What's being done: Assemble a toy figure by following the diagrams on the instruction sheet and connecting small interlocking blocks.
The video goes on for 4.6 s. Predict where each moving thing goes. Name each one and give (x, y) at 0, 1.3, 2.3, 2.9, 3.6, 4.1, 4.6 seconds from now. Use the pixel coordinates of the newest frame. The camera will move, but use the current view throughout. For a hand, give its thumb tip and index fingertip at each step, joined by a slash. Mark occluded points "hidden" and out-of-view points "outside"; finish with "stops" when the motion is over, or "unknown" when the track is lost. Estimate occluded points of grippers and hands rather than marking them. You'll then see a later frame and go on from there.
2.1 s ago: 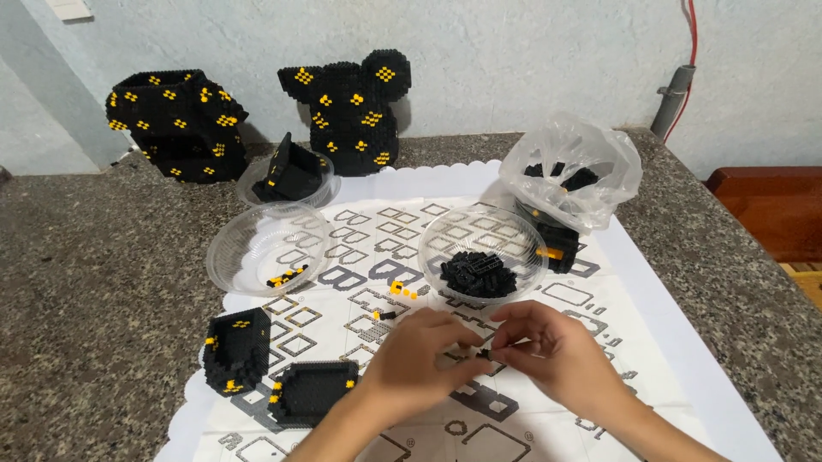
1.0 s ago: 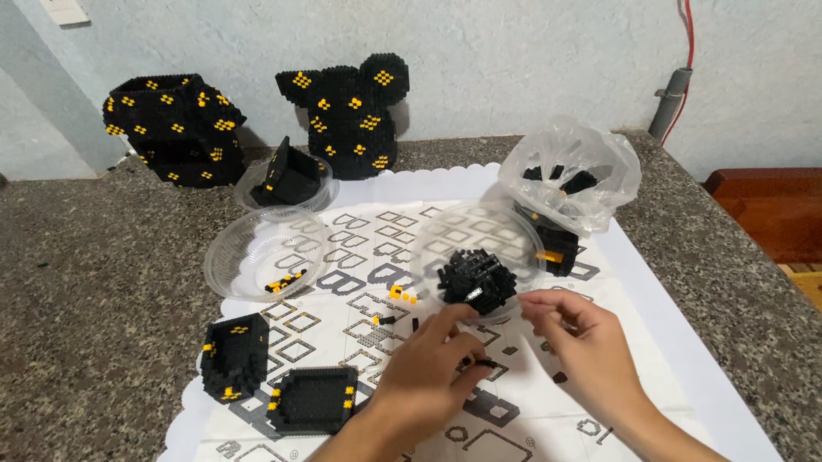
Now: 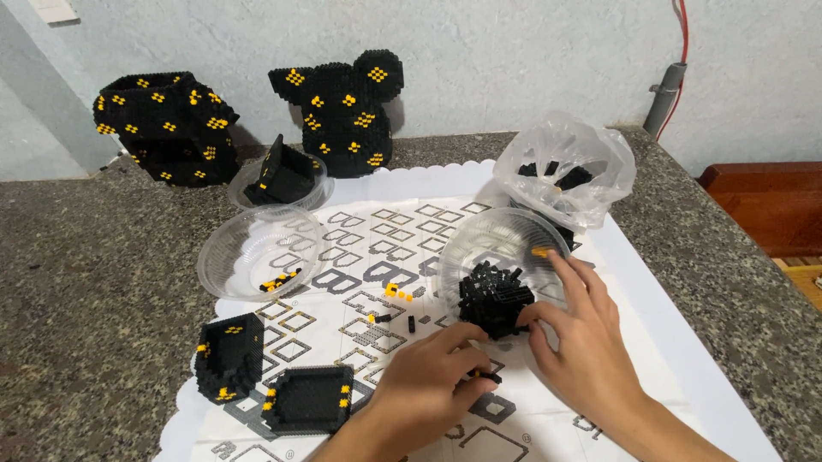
small black and yellow block strip: (488, 376) (477, 356) (469, 339) (467, 349) (457, 338) (461, 330) (467, 331)
clear plastic bowl of black blocks: (505, 272) (509, 276) (478, 259) stops
tiny black block: hidden hidden hidden hidden (508, 313) (496, 330) (488, 339)
left hand: (490, 381)/(484, 373) (482, 364)/(476, 348) (472, 346)/(465, 338) (471, 357)/(475, 349) (459, 346)/(468, 338) (473, 342)/(479, 337) (472, 340)/(477, 324)
right hand: (540, 329)/(519, 328) (523, 316)/(524, 306) (542, 293)/(531, 300) (514, 314)/(506, 311) (517, 313)/(500, 311) (507, 332)/(492, 328) (500, 342)/(484, 333)

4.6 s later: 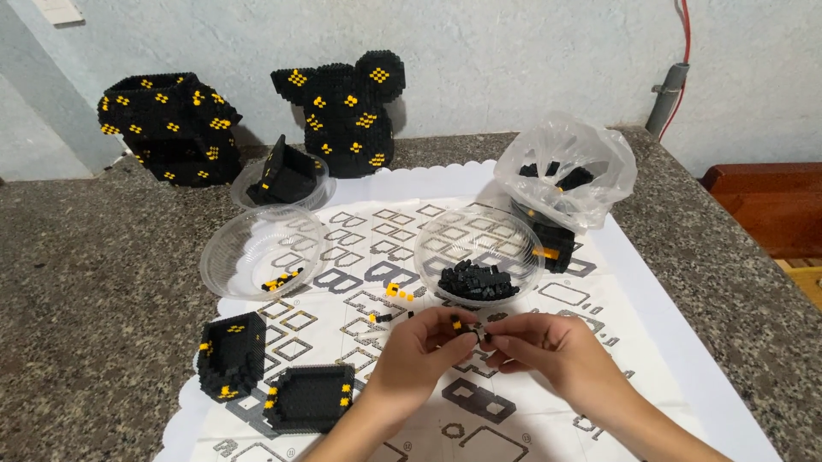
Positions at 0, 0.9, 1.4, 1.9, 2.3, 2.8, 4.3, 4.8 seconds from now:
small black and yellow block strip: (467, 330) (472, 330) (473, 330) (472, 329) (471, 330) (471, 330) (473, 365) (470, 373)
left hand: (472, 338)/(477, 323) (475, 338)/(478, 321) (474, 339)/(479, 322) (474, 338)/(478, 322) (472, 338)/(478, 323) (473, 338)/(478, 322) (468, 350)/(456, 351) (440, 325)/(447, 321)
right hand: (500, 341)/(484, 332) (500, 345)/(484, 335) (500, 345)/(483, 336) (497, 344)/(483, 336) (497, 345)/(482, 335) (497, 347)/(483, 339) (482, 373)/(468, 355) (487, 369)/(468, 330)

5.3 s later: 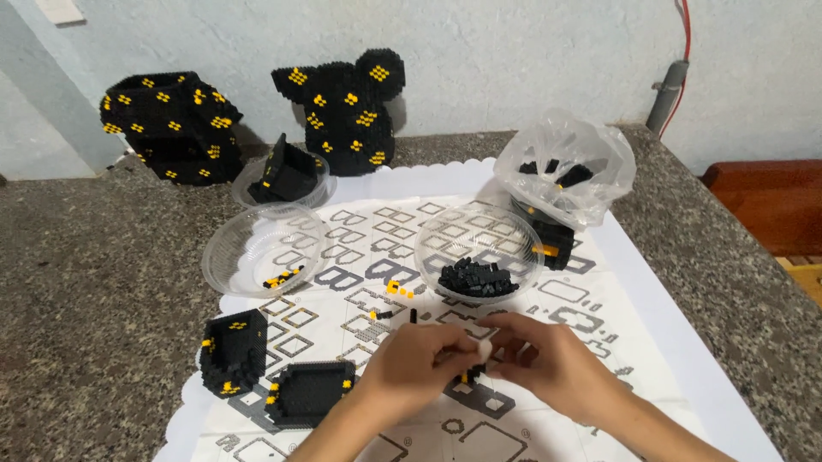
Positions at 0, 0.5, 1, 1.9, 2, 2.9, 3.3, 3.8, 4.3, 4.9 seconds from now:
small white plastic hammer: (482, 349) (483, 353) (470, 372) (476, 351) (479, 350) (483, 352) (481, 357) (477, 360) (479, 354) (485, 357)
left hand: (478, 354)/(474, 362) (476, 358)/(477, 364) (468, 379)/(464, 383) (473, 355)/(481, 359) (479, 356)/(475, 369) (483, 355)/(486, 362) (480, 361)/(481, 364) (469, 364)/(478, 368) (482, 352)/(485, 349) (483, 360)/(485, 360)

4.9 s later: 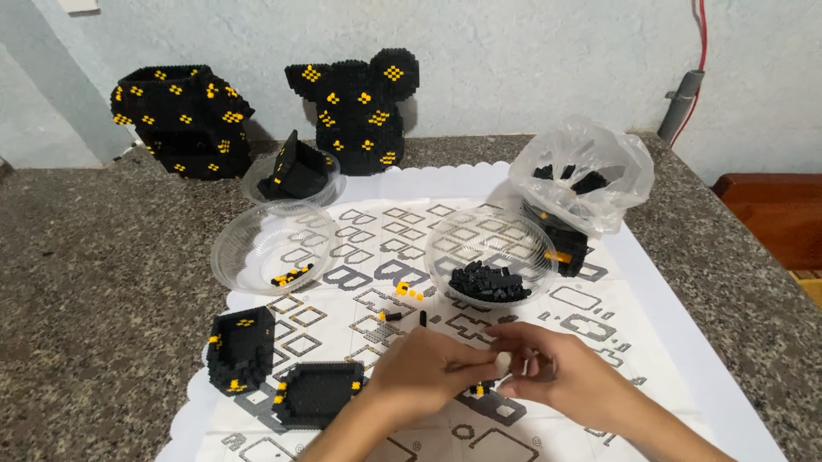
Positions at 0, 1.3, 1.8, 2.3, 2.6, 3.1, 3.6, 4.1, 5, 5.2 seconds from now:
small black and yellow block strip: (484, 388) (487, 352) (486, 339) (503, 372) (516, 386) (516, 385) (519, 388) (502, 366) (474, 329) (484, 336)
clear plastic bowl of black blocks: (492, 258) (492, 258) (495, 259) (519, 277) (523, 287) (522, 288) (525, 290) (518, 285) (477, 253) (477, 253)
small white plastic hammer: (500, 363) hidden (376, 361) stops
left hand: (496, 366)/(497, 365) (461, 336)/(460, 325) (480, 345)/(479, 334) (499, 377)/(505, 363) (512, 389)/(512, 378) (511, 388)/(513, 377) (511, 389)/(515, 374) (489, 361)/(491, 351) (476, 338)/(473, 333) (484, 345)/(484, 341)
right hand: (502, 391)/(486, 336) (505, 355)/(501, 320) (516, 341)/(515, 296) (529, 327)/(525, 309) (518, 338)/(506, 306) (516, 333)/(505, 308) (511, 328)/(511, 325) (536, 305)/(541, 294) (551, 304)/(526, 296) (541, 308)/(523, 299)

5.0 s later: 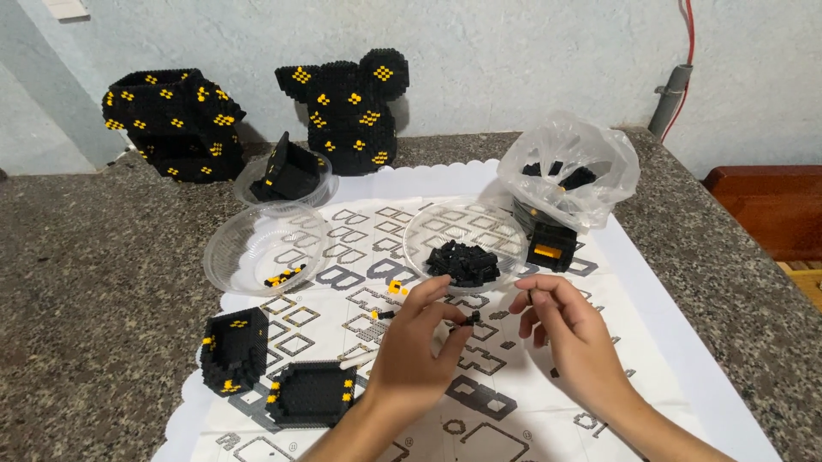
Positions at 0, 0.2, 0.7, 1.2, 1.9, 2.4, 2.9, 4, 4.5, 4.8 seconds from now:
small black and yellow block strip: (464, 321) (473, 327) (484, 328) (486, 334) stops
tiny black block: (530, 296) (528, 295) (517, 310) (503, 325) (500, 326) (500, 326) (499, 327) (495, 329) (492, 331) hidden
left hand: (466, 329)/(462, 324) (473, 336)/(473, 332) (481, 340)/(489, 319) (483, 341)/(489, 326) (485, 339)/(490, 324) (487, 338)/(492, 326) (485, 339)/(491, 328) (490, 341)/(490, 337) (490, 343)/(484, 333) (493, 346)/(491, 330)
right hand: (538, 295)/(515, 288) (529, 299)/(512, 290) (520, 300)/(512, 303) (509, 322)/(496, 313) (510, 327)/(496, 315) (510, 327)/(496, 314) (508, 329)/(495, 317) (502, 333)/(492, 327) (498, 335)/(488, 332) (497, 334)/(489, 325)

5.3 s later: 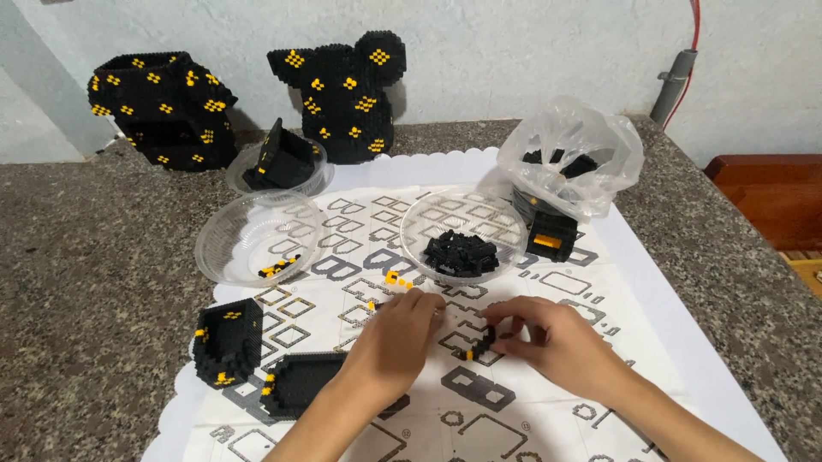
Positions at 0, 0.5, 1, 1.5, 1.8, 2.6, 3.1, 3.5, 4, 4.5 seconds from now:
small black and yellow block strip: (478, 346) (473, 359) (474, 360) (472, 364) (484, 341) (478, 358) (493, 369) (485, 364) (476, 358) (473, 361)
small white plastic hammer: (422, 342) (481, 335) (487, 334) (486, 345) (473, 360) (474, 342) (488, 354) (477, 349) (462, 314) (479, 340)
left hand: (440, 321)/(440, 316) (479, 336)/(467, 348) (483, 340)/(473, 351) (478, 352)/(468, 361) (469, 367)/(462, 370) (471, 343)/(463, 354) (479, 357)/(476, 365) (469, 353)/(467, 356) (458, 320)/(458, 326) (476, 342)/(472, 357)
right hand: (495, 348)/(483, 320) (495, 346)/(477, 323) (496, 353)/(478, 321) (493, 352)/(478, 327) (497, 355)/(479, 328) (494, 356)/(478, 329) (498, 351)/(481, 327) (494, 355)/(462, 333) (481, 368)/(470, 318) (484, 359)/(471, 314)

